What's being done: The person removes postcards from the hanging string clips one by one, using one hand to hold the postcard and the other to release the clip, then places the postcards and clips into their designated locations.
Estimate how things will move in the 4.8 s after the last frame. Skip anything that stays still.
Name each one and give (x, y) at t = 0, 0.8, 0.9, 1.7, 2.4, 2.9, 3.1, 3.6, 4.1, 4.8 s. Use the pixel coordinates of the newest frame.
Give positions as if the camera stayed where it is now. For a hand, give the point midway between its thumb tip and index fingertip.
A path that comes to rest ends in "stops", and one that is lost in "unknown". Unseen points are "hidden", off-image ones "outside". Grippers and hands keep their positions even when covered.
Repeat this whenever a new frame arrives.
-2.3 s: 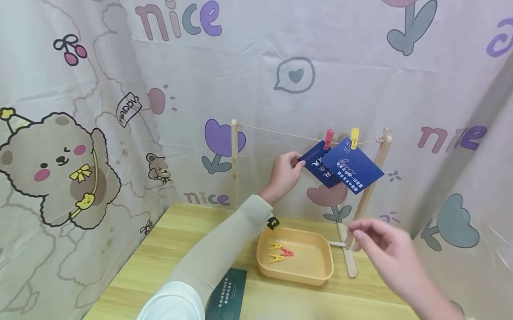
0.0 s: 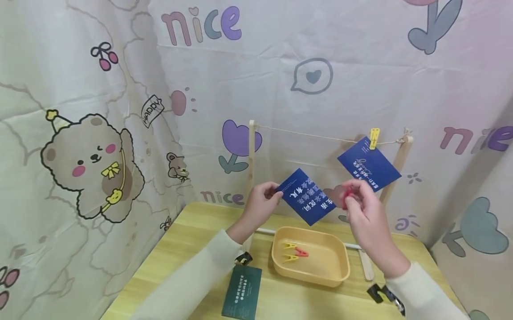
blue postcard with large white characters: (306, 196) (302, 210) (301, 215) (299, 254) (288, 255) (265, 258) (259, 261) (250, 273) (244, 282) (244, 283)
red clothespin: (349, 197) (331, 236) (332, 237) (337, 238) (325, 237) (328, 227) (328, 225) (325, 227) (320, 227) (313, 243)
left hand: (278, 193) (273, 217) (273, 213) (288, 257) (284, 260) (259, 261) (254, 264) (246, 275) (241, 285) (241, 288)
right hand: (341, 190) (320, 227) (320, 228) (317, 244) (306, 237) (323, 218) (324, 215) (320, 220) (316, 231) (314, 244)

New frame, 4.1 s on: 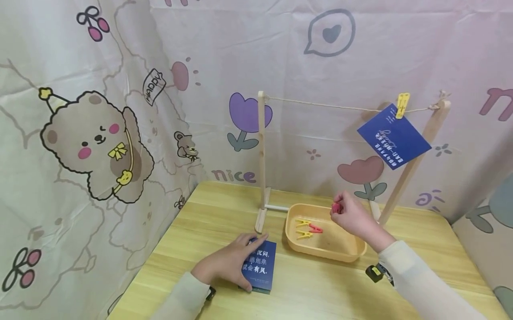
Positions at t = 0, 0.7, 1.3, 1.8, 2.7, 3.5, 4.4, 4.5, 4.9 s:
blue postcard with large white characters: (258, 264) (258, 265) (260, 262) (262, 262) (277, 265) stops
red clothespin: (337, 208) (329, 224) hidden hidden (339, 224) stops
yellow clothespin: (402, 105) (402, 105) (402, 105) (402, 105) (402, 105) (402, 105) (402, 101) (402, 100) (407, 89)
left hand: (255, 264) (255, 267) (256, 262) (260, 252) (315, 175) (360, 123) (363, 128) (363, 128) (358, 131)
right hand: (331, 212) (329, 224) (328, 223) (329, 220) (387, 135) (411, 78) (398, 87) (398, 86) (407, 74)

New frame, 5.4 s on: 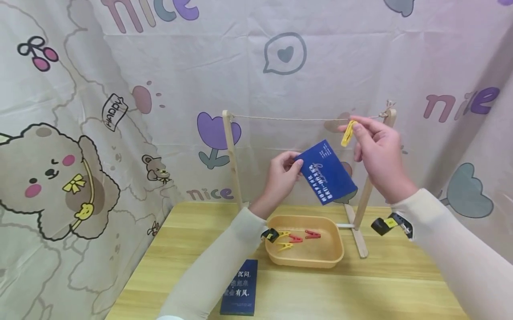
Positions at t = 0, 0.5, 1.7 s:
blue postcard with white text and cursive script: (326, 172) (290, 214) (240, 266)
yellow clothespin: (348, 133) (329, 182) hidden
left hand: (299, 160) (272, 190) (231, 240)
right hand: (347, 120) (319, 174) (310, 254)

